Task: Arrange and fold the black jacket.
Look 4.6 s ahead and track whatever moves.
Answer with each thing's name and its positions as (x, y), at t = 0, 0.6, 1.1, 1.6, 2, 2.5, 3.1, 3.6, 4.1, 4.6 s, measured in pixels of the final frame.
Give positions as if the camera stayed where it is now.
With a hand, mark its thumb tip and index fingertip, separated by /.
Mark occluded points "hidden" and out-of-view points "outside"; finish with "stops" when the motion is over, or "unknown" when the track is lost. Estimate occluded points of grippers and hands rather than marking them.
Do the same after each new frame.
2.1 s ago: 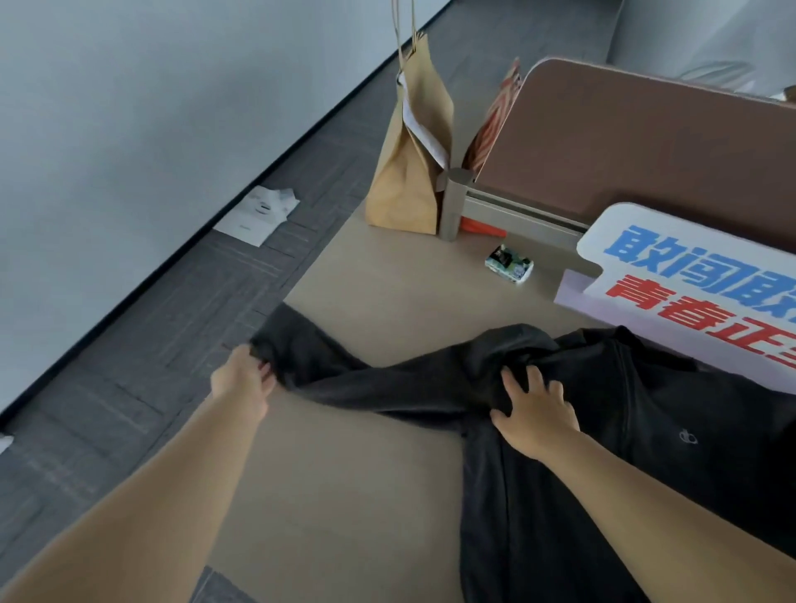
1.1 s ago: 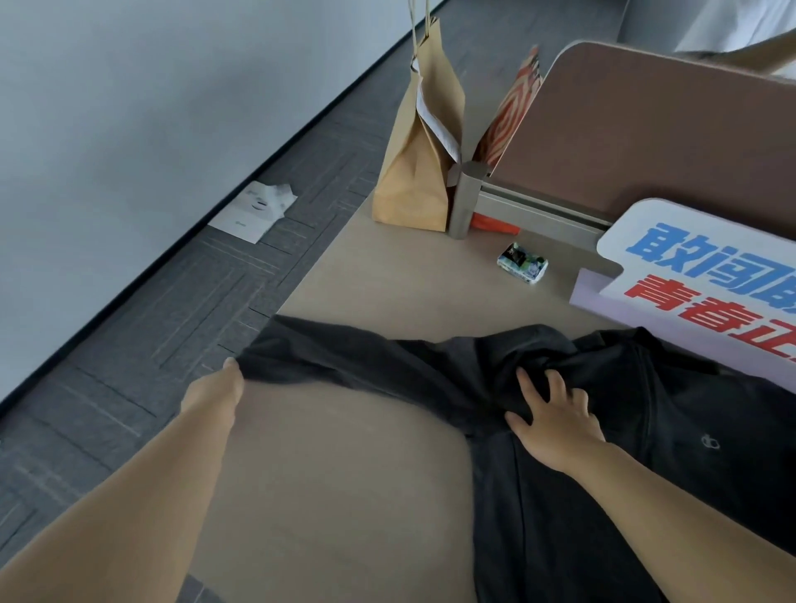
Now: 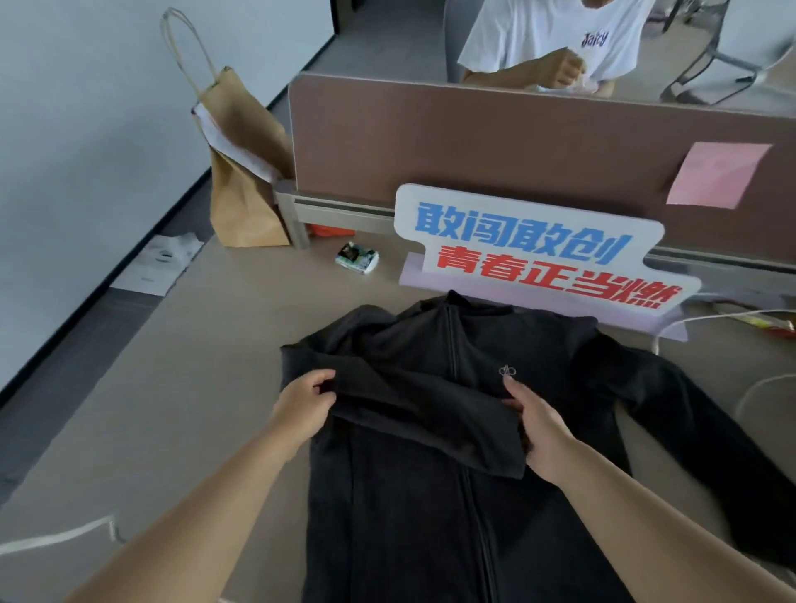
black zip jacket: (463, 460) (472, 445) (479, 429) (540, 428) (532, 429) (500, 419) (464, 410) (473, 443) (492, 514) (508, 544)
left hand: (329, 394)/(336, 371) (430, 382)/(429, 374) (529, 408)/(522, 388) (679, 356)/(682, 359) (621, 330)/(636, 338) (447, 308)/(484, 326) (364, 335)/(372, 344) (344, 403)/(329, 387) outside outside
right hand: (498, 371)/(488, 402) (570, 378)/(578, 385) outside outside (678, 379)/(665, 392) (500, 310)/(479, 312) (576, 397)/(589, 369) (617, 476)/(642, 485) outside outside

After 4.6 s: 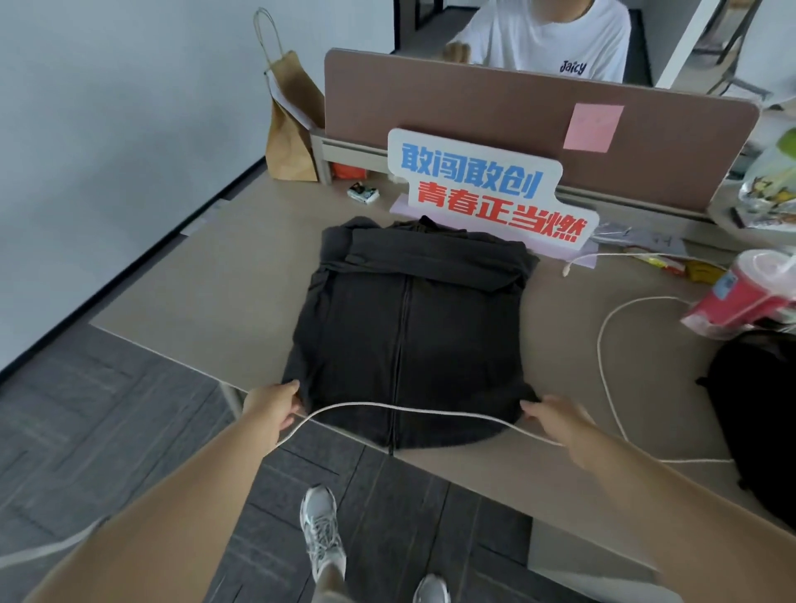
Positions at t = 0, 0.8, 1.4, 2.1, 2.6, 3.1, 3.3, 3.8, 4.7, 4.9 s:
black zip jacket: (410, 329) (413, 273) (415, 290) (415, 241) (419, 252) (374, 229) (367, 236) (368, 240) (418, 259) (489, 263)
left hand: (296, 382)/(296, 388) (277, 259)/(282, 258) (324, 313)/(314, 323) (304, 216)/(310, 217) (406, 268)/(411, 252) (329, 194)/(359, 216) (343, 226)/(337, 231) (346, 227)/(342, 233) (422, 220)/(421, 247) (504, 223)/(498, 251)
right hand: (516, 403)/(520, 418) (546, 289)/(530, 289) (496, 351)/(512, 360) (528, 229)/(532, 225) (490, 269)/(496, 283) (347, 255)/(358, 247) (386, 239)/(394, 238) (388, 245)/(390, 244) (435, 269)/(431, 264) (508, 268)/(498, 272)

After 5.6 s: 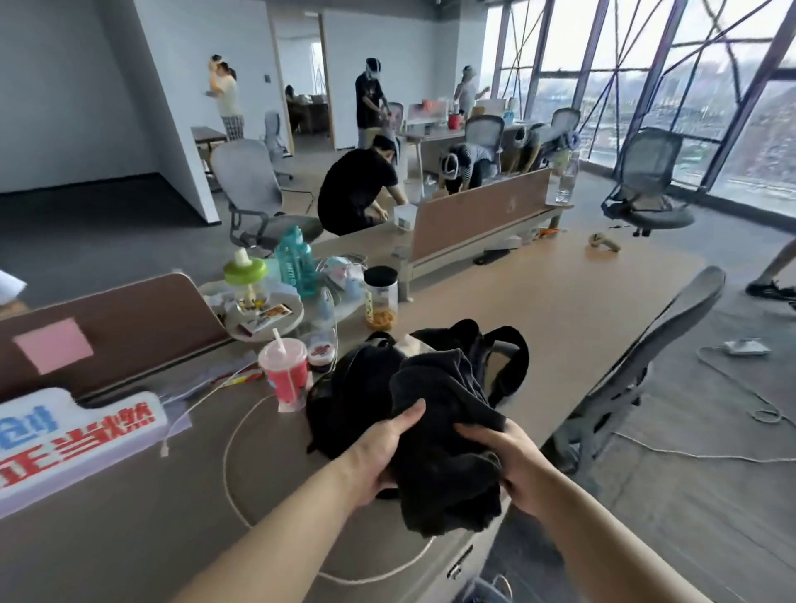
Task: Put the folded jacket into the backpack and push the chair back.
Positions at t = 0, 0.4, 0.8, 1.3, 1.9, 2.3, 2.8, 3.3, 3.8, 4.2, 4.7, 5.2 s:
black zip jacket: (445, 441) (484, 359) (457, 336) (416, 361) hidden hidden hidden hidden hidden hidden hidden hidden
black backpack: (367, 398) (391, 420) (391, 442) (409, 441) (404, 442) (398, 436) (337, 434) stops
left hand: (429, 400)/(443, 425) (388, 349)/(351, 334) (392, 374)/(344, 367) (364, 333)/(362, 333) (394, 314)/(390, 309) (392, 337)/(397, 348) (341, 389)/(342, 396) unknown
right hand: (454, 431)/(448, 415) (490, 351)/(491, 343) (461, 326)/(455, 325) (419, 348)/(408, 348) (391, 375)/(390, 378) (407, 349)/(408, 359) (394, 311)/(401, 314) outside unknown

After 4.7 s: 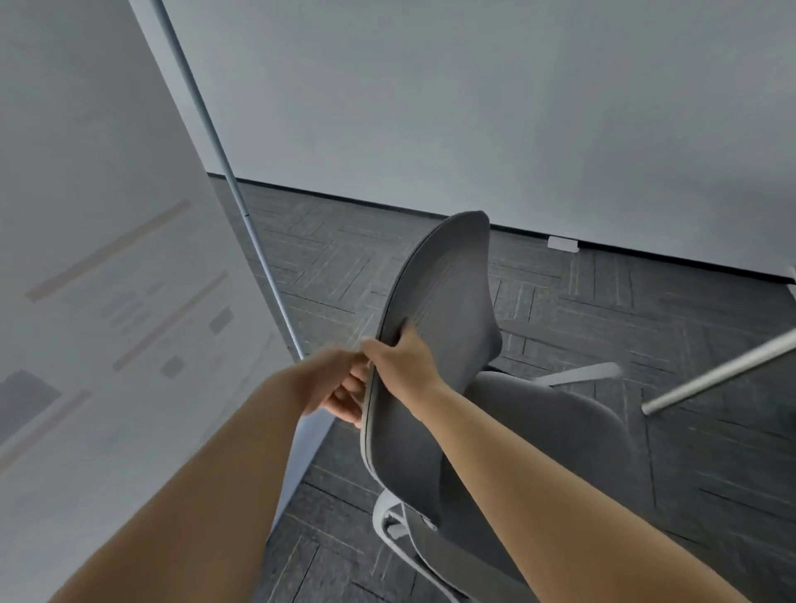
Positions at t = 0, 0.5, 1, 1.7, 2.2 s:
gray mesh office chair: (466, 416) (615, 427) (663, 408) outside outside
left hand: (368, 359)/(375, 387) (539, 259)/(496, 268) (636, 290)/(627, 256) outside outside
right hand: (363, 339)/(381, 327) (617, 422)/(616, 417) outside outside outside

